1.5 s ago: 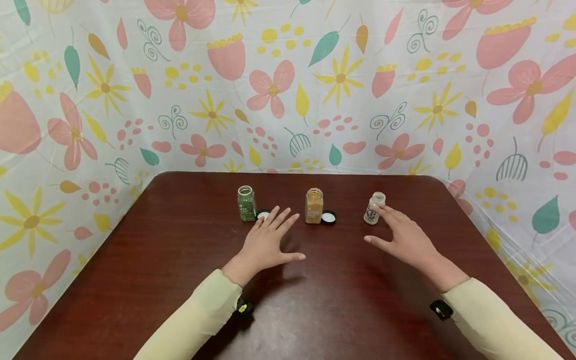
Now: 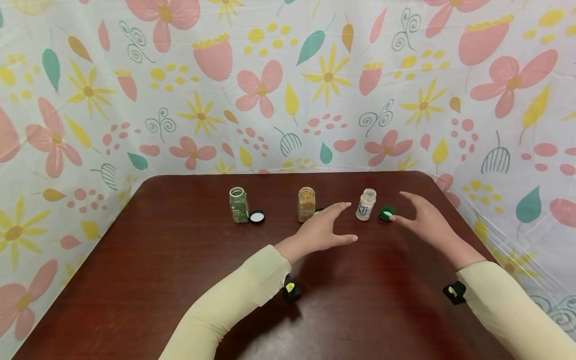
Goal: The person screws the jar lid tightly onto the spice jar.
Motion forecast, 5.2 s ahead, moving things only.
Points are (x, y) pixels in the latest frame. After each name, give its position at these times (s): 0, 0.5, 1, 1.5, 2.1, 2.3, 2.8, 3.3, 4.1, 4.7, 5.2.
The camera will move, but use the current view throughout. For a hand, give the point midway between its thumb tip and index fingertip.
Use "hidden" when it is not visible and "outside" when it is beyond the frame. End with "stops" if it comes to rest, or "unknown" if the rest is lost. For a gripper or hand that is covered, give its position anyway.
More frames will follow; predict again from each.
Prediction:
left hand: (363, 220) (371, 207) (370, 201) (371, 202) (376, 201) (377, 202) (377, 203) (378, 205) (377, 206) (377, 209) (374, 212)
right hand: (404, 205) (404, 204) (403, 206) (403, 210) (400, 211) (399, 212) (397, 212) stops

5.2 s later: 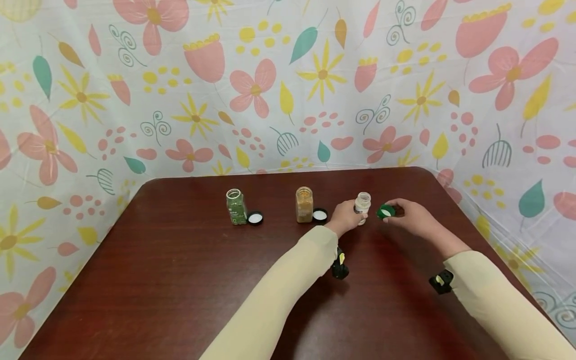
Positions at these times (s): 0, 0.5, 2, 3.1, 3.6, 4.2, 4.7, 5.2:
white spice jar: (362, 208) (360, 212) (346, 225) (332, 232) (325, 235) (321, 237) (317, 237) (312, 238)
green jar lid: (386, 212) (383, 214) (371, 216) (356, 218) (350, 222) (345, 223) (337, 224) (332, 224)
left hand: (373, 210) (372, 214) (359, 228) (345, 236) (338, 239) (334, 240) (330, 241) (326, 242)
right hand: (394, 213) (390, 216) (378, 218) (364, 220) (358, 224) (351, 225) (344, 226) (339, 227)

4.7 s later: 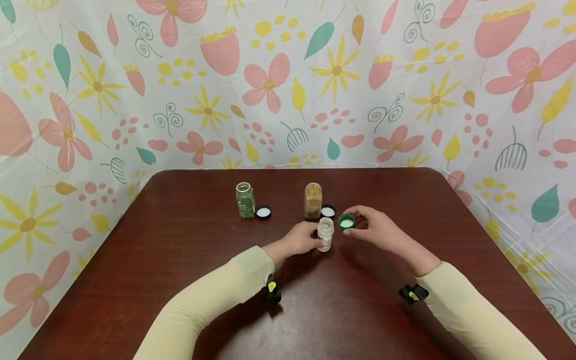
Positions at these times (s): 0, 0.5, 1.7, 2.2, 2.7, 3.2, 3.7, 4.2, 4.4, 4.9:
green jar lid: (347, 222) (342, 222) (334, 223) (334, 222) (329, 219) (321, 220) stops
right hand: (353, 224) (348, 224) (341, 226) (340, 225) (334, 222) (328, 224) stops

